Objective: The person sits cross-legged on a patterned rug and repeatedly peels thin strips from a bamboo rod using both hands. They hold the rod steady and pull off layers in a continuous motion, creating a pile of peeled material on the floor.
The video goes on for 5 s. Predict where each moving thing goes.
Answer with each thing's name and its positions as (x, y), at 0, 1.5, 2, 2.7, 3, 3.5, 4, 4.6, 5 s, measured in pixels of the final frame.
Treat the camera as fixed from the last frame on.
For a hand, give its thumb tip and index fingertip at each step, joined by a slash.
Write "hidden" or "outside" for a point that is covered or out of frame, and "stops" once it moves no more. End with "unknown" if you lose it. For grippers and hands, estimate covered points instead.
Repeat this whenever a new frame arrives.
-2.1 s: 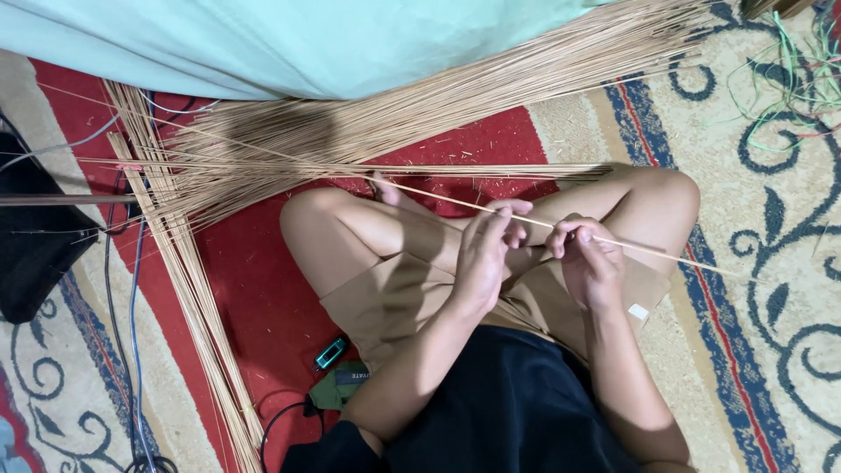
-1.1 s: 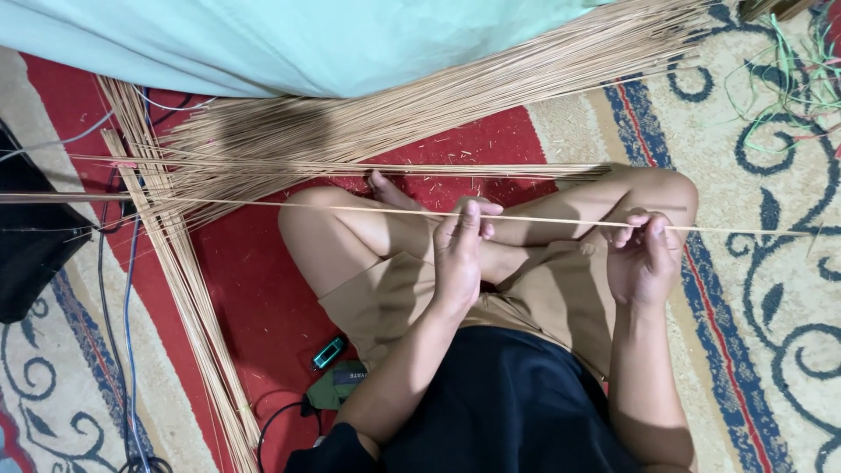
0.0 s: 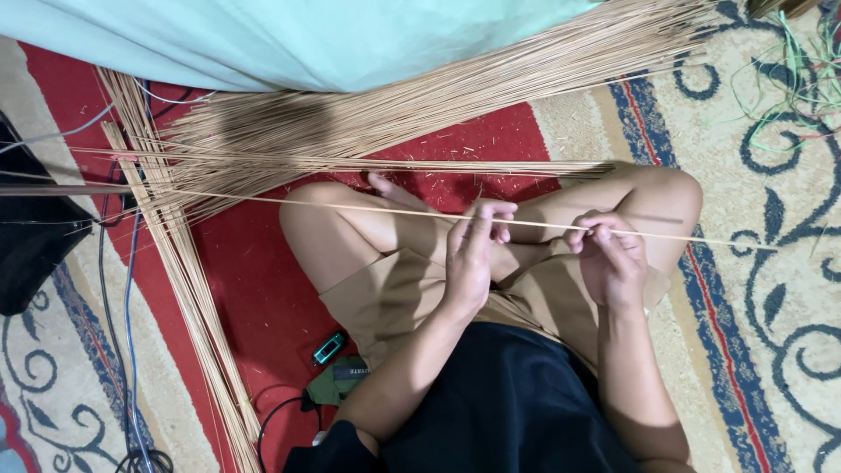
thin bamboo strip: (427, 215) (483, 206) (398, 205) (394, 208) (477, 201) (477, 203) (384, 216) (372, 197) (426, 193)
left hand: (483, 209)/(512, 205) (413, 186)/(442, 196) (501, 201)/(526, 210) (498, 202)/(524, 213) (420, 181)/(449, 189) (445, 187)/(471, 194) (497, 205)/(521, 214) (497, 203)/(524, 215) (422, 180)/(453, 191)
right hand: (605, 230)/(584, 223) (695, 216)/(673, 222) (613, 227)/(589, 221) (604, 224)/(579, 220) (693, 218)/(670, 219) (669, 221)/(643, 212) (624, 222)/(600, 216) (595, 227)/(574, 220) (706, 222)/(682, 225)

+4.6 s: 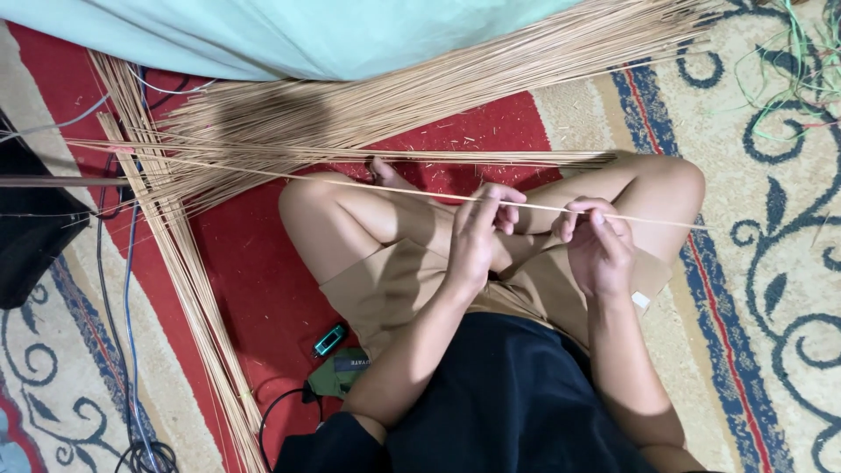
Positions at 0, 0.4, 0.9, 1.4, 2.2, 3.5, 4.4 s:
thin bamboo strip: (368, 185) (422, 181) (362, 188) (390, 183) (474, 198) (376, 190) (427, 194)
left hand: (494, 190)/(521, 202) (418, 168)/(450, 179) (464, 180)/(496, 188) (509, 194)/(535, 200) (463, 185)/(490, 194) (449, 188)/(482, 191) (443, 182)/(479, 186)
right hand: (592, 214)/(572, 207) (704, 208)/(680, 212) (651, 206)/(628, 202) (613, 213)/(586, 214) (667, 207)/(651, 211) (685, 213)/(661, 208) (689, 213)/(663, 214)

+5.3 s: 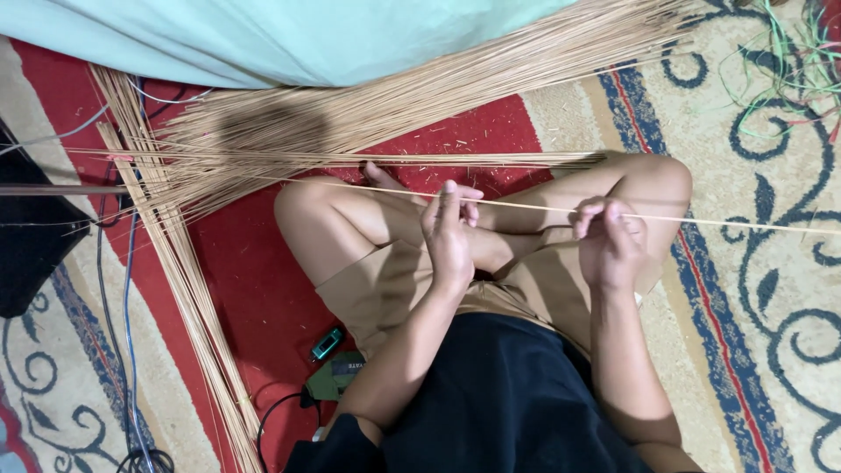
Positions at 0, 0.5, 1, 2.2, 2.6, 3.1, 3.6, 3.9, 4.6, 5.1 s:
thin bamboo strip: (513, 205) (525, 209) (478, 196) (372, 197) (372, 200) (367, 196) (372, 186) (377, 197) (496, 216) (498, 214)
left hand: (449, 182)/(481, 193) (461, 186)/(487, 195) (438, 180)/(466, 186) (454, 194)/(480, 199) (415, 193)/(439, 194) (407, 190)/(432, 192) (446, 192)/(473, 206) (449, 190)/(474, 198) (483, 202)/(499, 210) (466, 195)/(486, 205)
right hand: (615, 206)/(589, 208) (594, 217)/(566, 209) (627, 210)/(602, 203) (613, 218)/(591, 212) (655, 215)/(632, 206) (653, 215)/(629, 209) (645, 217)/(624, 220) (648, 216)/(627, 216) (606, 221)/(585, 218) (620, 218)/(598, 219)

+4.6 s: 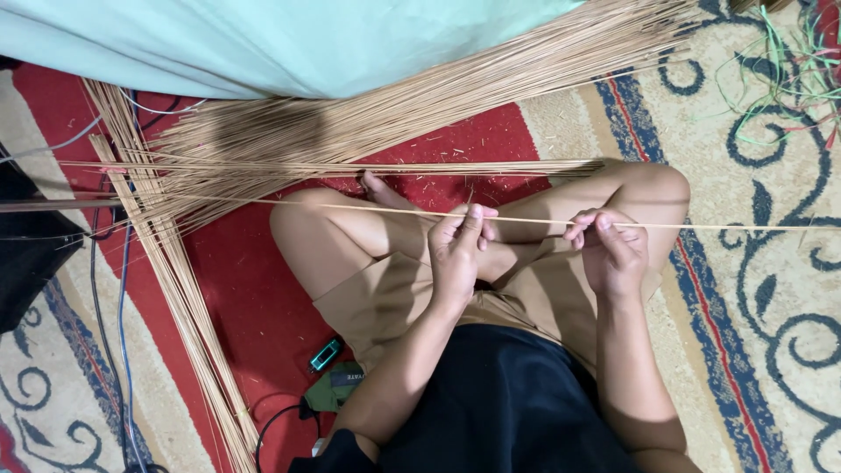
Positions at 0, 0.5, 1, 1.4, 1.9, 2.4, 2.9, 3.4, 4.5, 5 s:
thin bamboo strip: (493, 218) (494, 216) (395, 211) (361, 205) (336, 199) (368, 199) (409, 203) (487, 205) stops
left hand: (479, 205)/(496, 212) (461, 197)/(482, 207) (499, 210)/(517, 216) (480, 205)/(493, 205) (458, 198)/(468, 197) (451, 195)/(462, 194) (449, 198)/(458, 197) (425, 192)/(442, 190) (451, 198)/(469, 199) (443, 197)/(461, 200)
right hand: (603, 222)/(582, 219) (617, 219)/(595, 220) (596, 222)/(577, 221) (646, 218)/(625, 212) (672, 214)/(652, 213) (739, 220)/(691, 215) (664, 215)/(650, 215) (664, 212)/(637, 210) (635, 216)/(606, 210) (632, 216)/(605, 211)

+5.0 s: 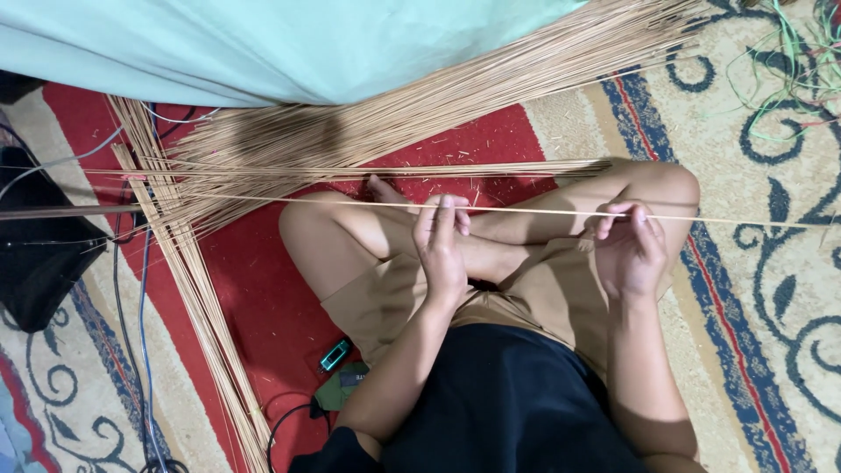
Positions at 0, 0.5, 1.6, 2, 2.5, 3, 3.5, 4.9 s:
thin bamboo strip: (493, 209) (392, 207) (326, 201) (321, 189) (344, 165) hidden hidden hidden
left hand: (446, 196)/(464, 199) (443, 198)/(464, 201) (411, 198)/(435, 207) (400, 189)/(393, 188) (415, 165)/(406, 157) (440, 181)/(441, 173) (452, 188)/(454, 174) (441, 148)/(444, 136)
right hand: (640, 213)/(612, 209) (649, 216)/(620, 210) (652, 221)/(638, 216) (604, 215)/(597, 203) (577, 172)/(572, 166) (595, 177)/(597, 176) (588, 175)/(590, 173) (539, 117)/(543, 112)

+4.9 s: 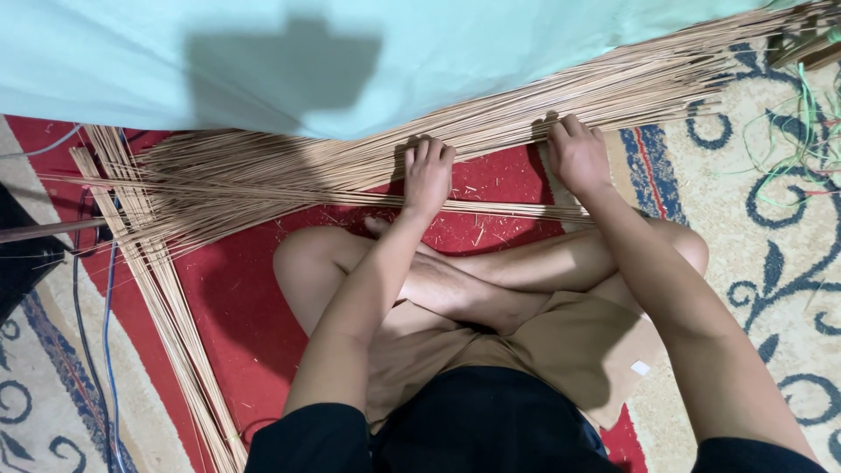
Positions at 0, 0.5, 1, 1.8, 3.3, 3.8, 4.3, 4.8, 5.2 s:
thin bamboo strip: hidden (446, 146) (494, 137) (442, 223) (466, 270) (464, 270) (468, 271) (467, 264) (469, 272)
left hand: (445, 168)/(450, 157) (435, 161)/(437, 153) (422, 141)/(414, 126) (536, 246)/(541, 237) (508, 283)/(517, 278) (508, 287)/(521, 285) (483, 277)/(503, 274) (501, 278)/(510, 273) (504, 288)/(513, 277)
right hand: (550, 143)/(555, 139) (589, 139)/(595, 135) (717, 144)/(722, 147) (663, 247)/(643, 233) (718, 314)/(692, 301) (659, 308)/(631, 304) (728, 317)/(698, 309) (717, 297)/(695, 287) (735, 313)/(712, 309)

